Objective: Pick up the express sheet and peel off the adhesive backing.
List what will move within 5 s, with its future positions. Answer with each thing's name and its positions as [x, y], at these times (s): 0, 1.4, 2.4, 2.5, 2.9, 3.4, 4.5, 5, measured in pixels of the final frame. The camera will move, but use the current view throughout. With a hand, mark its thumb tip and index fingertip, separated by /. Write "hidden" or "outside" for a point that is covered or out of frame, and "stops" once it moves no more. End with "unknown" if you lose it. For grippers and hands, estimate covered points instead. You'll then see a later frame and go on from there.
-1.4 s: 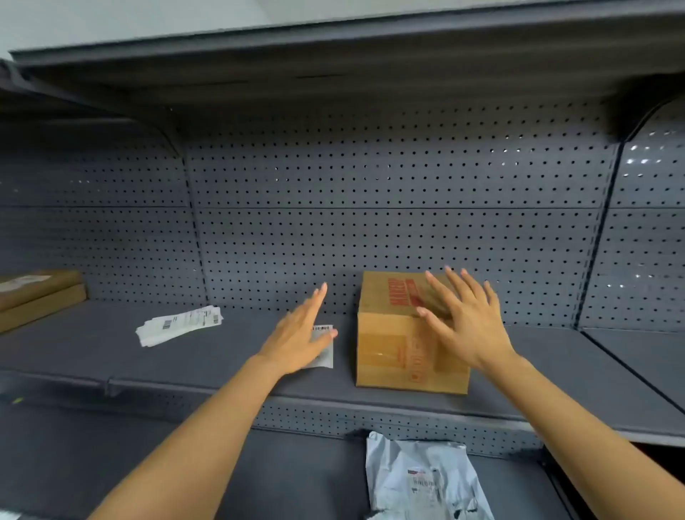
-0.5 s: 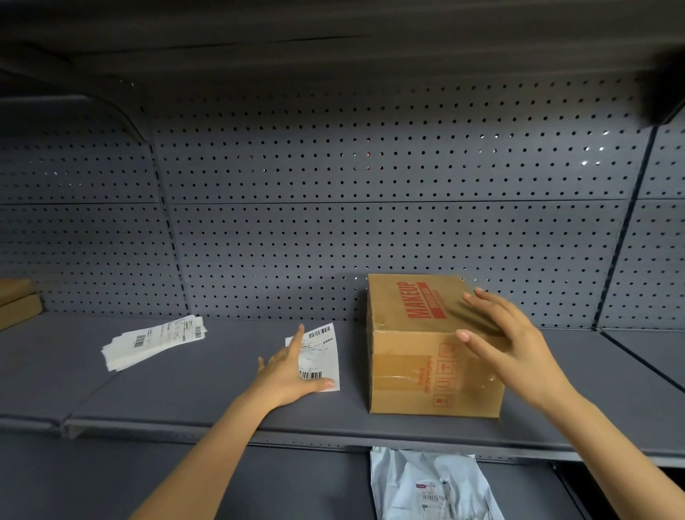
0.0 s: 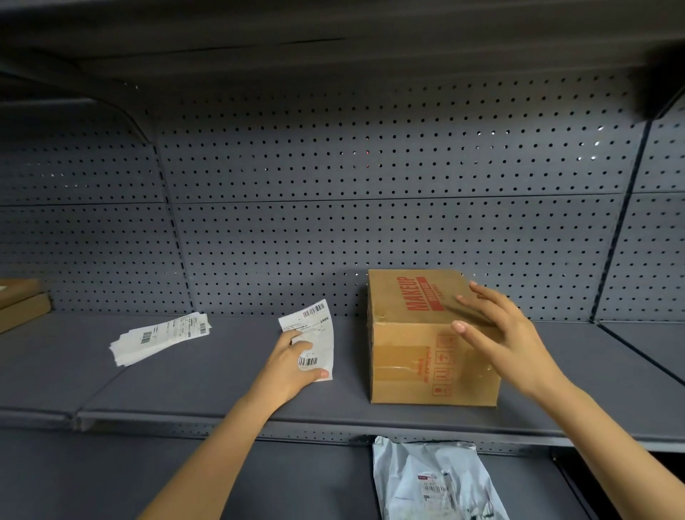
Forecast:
white printed shipping label: [310, 341] [401, 266] [393, 274] [392, 275] [390, 281] [391, 285] [404, 323] [386, 300]
left hand: [327, 370]/[310, 340] [361, 265]/[350, 234] [354, 270]/[346, 240] [353, 270]/[345, 240] [352, 275]/[344, 245] [351, 276]/[348, 248] [430, 255]/[447, 252] [393, 246]/[386, 279]
right hand: [455, 327]/[448, 293] [468, 241]/[460, 243] [460, 251]/[453, 258] [458, 252]/[454, 257] [458, 259]/[452, 265] [454, 264]/[450, 272] [431, 262]/[425, 266] [449, 272]/[451, 276]

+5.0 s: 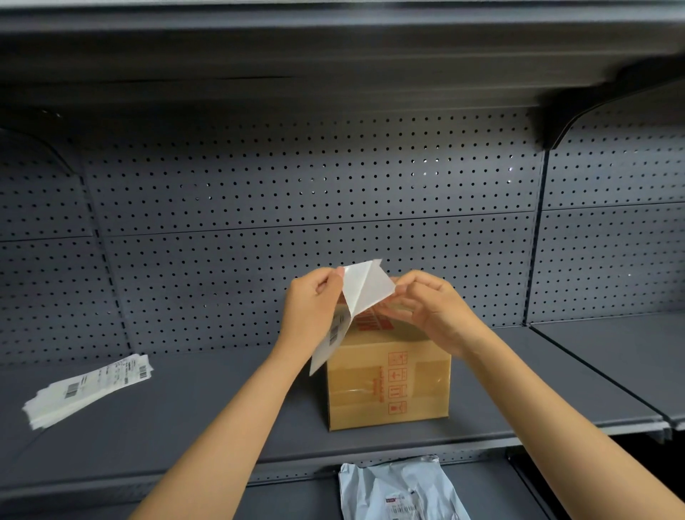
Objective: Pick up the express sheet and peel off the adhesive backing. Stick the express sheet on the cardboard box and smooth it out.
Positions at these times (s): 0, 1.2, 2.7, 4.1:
white printed shipping label: [336, 324] [319, 282] [345, 252] [379, 271]
blank white backing paper: [371, 287] [513, 312] hidden hidden
left hand: [339, 270]/[334, 303] [276, 270]/[285, 268] [305, 241]/[327, 243] [340, 274]/[339, 271]
right hand: [392, 293]/[393, 296] [523, 291]/[535, 304] [346, 289]/[359, 258] [401, 282]/[411, 288]

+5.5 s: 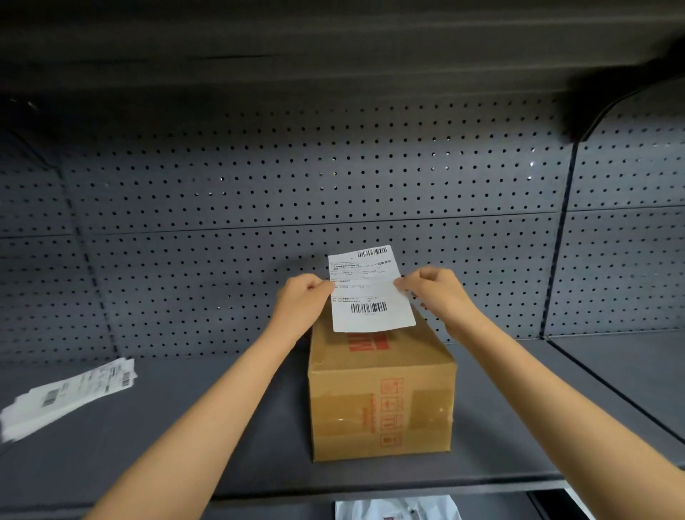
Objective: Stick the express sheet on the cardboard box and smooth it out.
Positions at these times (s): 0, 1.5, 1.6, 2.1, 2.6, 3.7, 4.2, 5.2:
white printed shipping label: [367, 289] [372, 327] stops
left hand: [331, 282]/[319, 296] [335, 320]/[334, 329] [335, 320]/[334, 329] [339, 326]/[332, 329] [341, 307]/[352, 317] [314, 321]/[341, 331] [334, 319]/[362, 323] [342, 309]/[367, 313]
right hand: [397, 279]/[412, 291] [396, 319]/[410, 326] [395, 319]/[411, 325] [395, 320]/[409, 325] [389, 298]/[386, 309] [406, 318]/[395, 326] [369, 320]/[356, 325] [367, 305]/[358, 311]

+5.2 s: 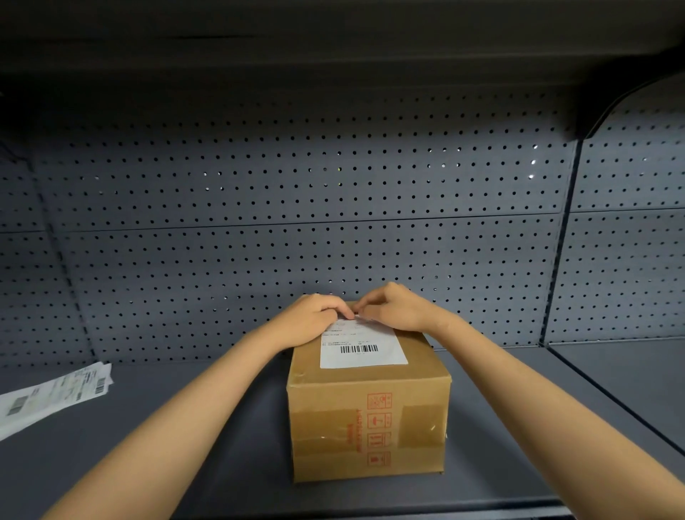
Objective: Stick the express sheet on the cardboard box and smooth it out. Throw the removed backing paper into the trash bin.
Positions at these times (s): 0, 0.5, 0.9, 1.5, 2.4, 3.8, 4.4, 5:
blank white backing paper: hidden hidden hidden hidden hidden hidden [466, 411] [548, 346]
left hand: [330, 314]/[357, 319] [303, 309]/[329, 321] [330, 329]/[357, 338] [304, 335]/[335, 346] [323, 358]/[363, 358] [289, 352]/[304, 314] [295, 357]/[312, 327] [412, 350]/[436, 309]
right hand: [357, 310]/[347, 316] [390, 305]/[380, 312] [362, 331]/[349, 338] [400, 332]/[385, 336] [383, 351]/[362, 348] [426, 382]/[433, 378] [447, 387]/[456, 394] [570, 360]/[565, 348]

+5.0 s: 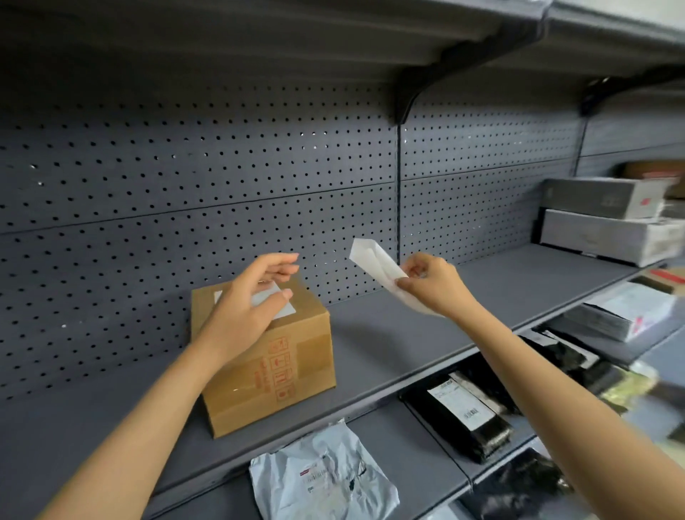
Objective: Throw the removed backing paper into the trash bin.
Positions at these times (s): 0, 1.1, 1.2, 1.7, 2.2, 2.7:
blank white backing paper: [387, 273] outside outside outside outside outside
left hand: [292, 291]/[304, 257] outside outside outside [647, 498]/[656, 492] outside
right hand: [400, 279]/[398, 273] outside outside outside outside outside

